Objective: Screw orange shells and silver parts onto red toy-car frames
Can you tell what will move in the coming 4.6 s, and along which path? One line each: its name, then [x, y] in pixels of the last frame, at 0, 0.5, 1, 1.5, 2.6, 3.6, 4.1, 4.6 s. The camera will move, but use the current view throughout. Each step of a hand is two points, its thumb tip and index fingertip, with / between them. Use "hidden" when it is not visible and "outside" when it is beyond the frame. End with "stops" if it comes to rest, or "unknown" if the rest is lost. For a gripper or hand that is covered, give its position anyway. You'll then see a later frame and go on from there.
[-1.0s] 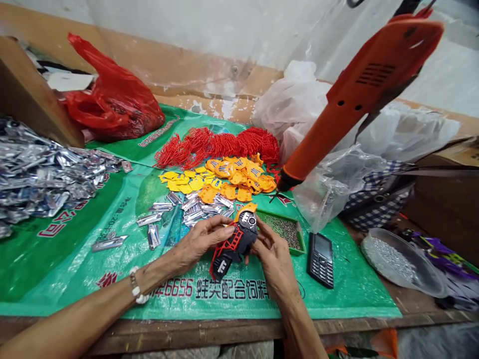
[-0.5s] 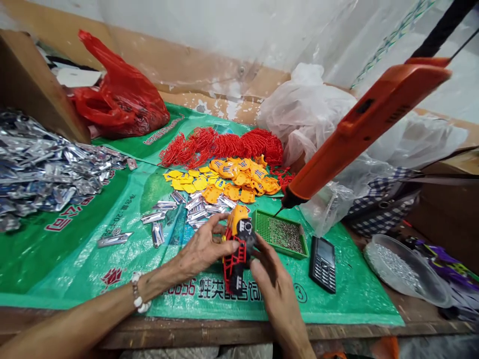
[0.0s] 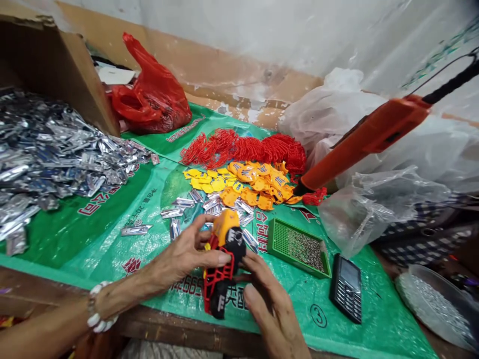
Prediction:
orange, red and black toy car: [223, 262] [183, 256] [186, 256] [203, 260] [206, 274] [200, 262] stops
silver side trim part: hidden hidden [222, 246] [223, 250] [228, 269] [229, 244] stops
left hand: [230, 256]/[223, 223] [184, 237]/[182, 226] [186, 238]/[182, 226] [211, 245]/[202, 225] [224, 242]/[223, 236] [211, 235]/[209, 228] stops
right hand: [243, 286]/[238, 258] [220, 234]/[215, 233] [221, 253]/[222, 256] [220, 260]/[222, 236] [241, 273]/[214, 260] [228, 251]/[224, 235] [229, 247]/[227, 238] [233, 243]/[228, 235]

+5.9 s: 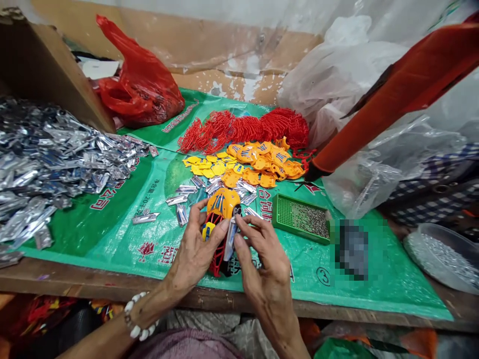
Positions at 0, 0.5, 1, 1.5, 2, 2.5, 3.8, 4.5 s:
orange, red and black toy car: [222, 229] [222, 228] [222, 223] [222, 223] [226, 228] [233, 239] [270, 257] [276, 256]
silver side trim part: [231, 239] [232, 241] [236, 241] [236, 238] [237, 244] [241, 252] [270, 251] [280, 257]
orange electric screwdriver: [400, 98] [400, 98] [400, 98] [400, 98] [400, 98] [400, 98] [400, 98] [429, 70]
left hand: [228, 218]/[214, 201] [222, 225]/[208, 208] [224, 224]/[204, 206] [224, 223]/[205, 205] [227, 232]/[208, 213] [236, 230]/[212, 215] [269, 254]/[271, 249] [272, 256]/[282, 250]
right hand: [238, 239]/[233, 216] [236, 252]/[232, 233] [237, 253]/[236, 239] [236, 253]/[235, 239] [235, 256]/[236, 240] [236, 252]/[250, 235] [272, 260]/[271, 251] [368, 87]/[378, 68]

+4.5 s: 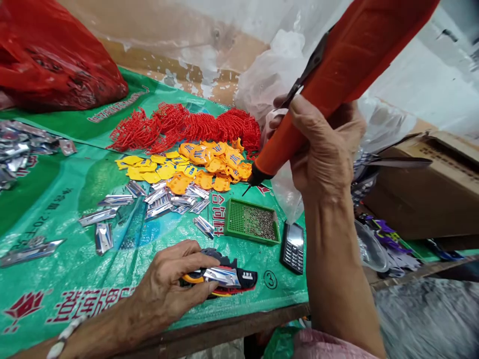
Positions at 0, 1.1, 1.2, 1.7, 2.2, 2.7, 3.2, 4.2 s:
orange electric screwdriver: [341, 78] [326, 162] [324, 155] [306, 127] [303, 129] [299, 129] [312, 163] hidden
left hand: [214, 276]/[224, 268] [212, 264]/[222, 260] [211, 265]/[222, 259] [212, 265]/[220, 261] [210, 266]/[221, 261] [209, 265]/[221, 262] [213, 267]/[223, 261] [214, 270]/[221, 260]
right hand: [294, 92]/[303, 76] [292, 165]/[291, 163] [291, 158]/[291, 156] [265, 140]/[269, 145] [259, 142]/[267, 146] [256, 143]/[264, 148] [314, 122]/[304, 139] [388, 171]/[302, 179]

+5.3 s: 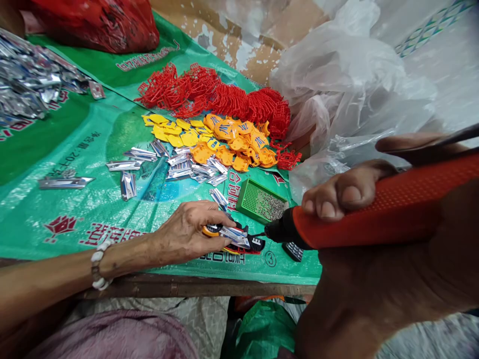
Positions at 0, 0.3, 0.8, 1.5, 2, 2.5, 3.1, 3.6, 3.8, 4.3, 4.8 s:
orange electric screwdriver: [404, 204] [401, 201] [401, 194] [399, 185] [389, 172] [390, 178] [398, 213] [385, 208] [379, 208] [386, 205] [393, 202]
left hand: [228, 237]/[237, 228] [228, 238]/[236, 229] [228, 237]/[234, 231] [228, 235]/[233, 230] [229, 237]/[234, 230] [229, 236]/[234, 231] [229, 237]/[235, 229] [229, 236]/[234, 229] [231, 236]/[234, 229] [230, 236]/[233, 230] [235, 237]/[240, 238]

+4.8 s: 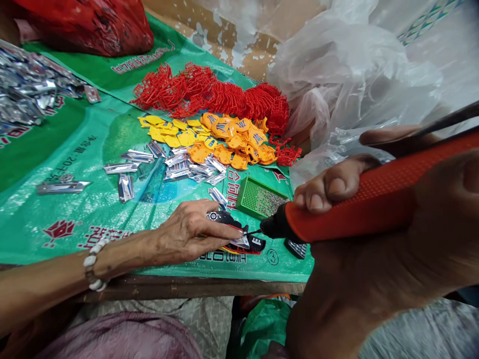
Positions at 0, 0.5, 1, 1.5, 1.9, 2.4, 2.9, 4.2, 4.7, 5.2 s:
orange electric screwdriver: [393, 194] [398, 196] [397, 195] [405, 194] [396, 192] [390, 195] [388, 195] [387, 196] [392, 199] [400, 204]
left hand: [233, 237]/[240, 237] [223, 237]/[243, 240] [221, 236]/[246, 244] [221, 238]/[244, 244] [222, 238]/[244, 245] [220, 237]/[245, 248] [221, 237]/[247, 248] [219, 235]/[246, 249] [220, 235]/[245, 249] [219, 236]/[242, 250]

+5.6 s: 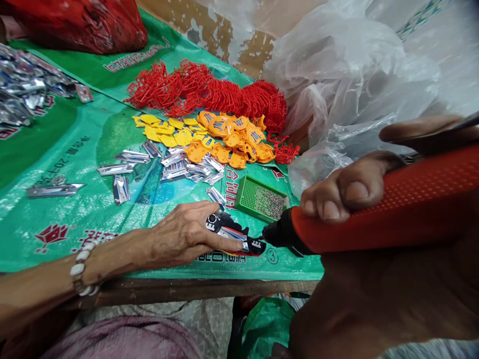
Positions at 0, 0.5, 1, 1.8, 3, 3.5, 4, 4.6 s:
orange electric screwdriver: [408, 203] [398, 199] hidden hidden [388, 102] [373, 106] [365, 102] [396, 136]
left hand: [222, 237]/[244, 249] [220, 236]/[244, 247] [227, 241]/[242, 247] [228, 239]/[234, 218] [221, 235]/[227, 214] [220, 235]/[227, 214] [221, 235]/[226, 215] [229, 235]/[231, 215]

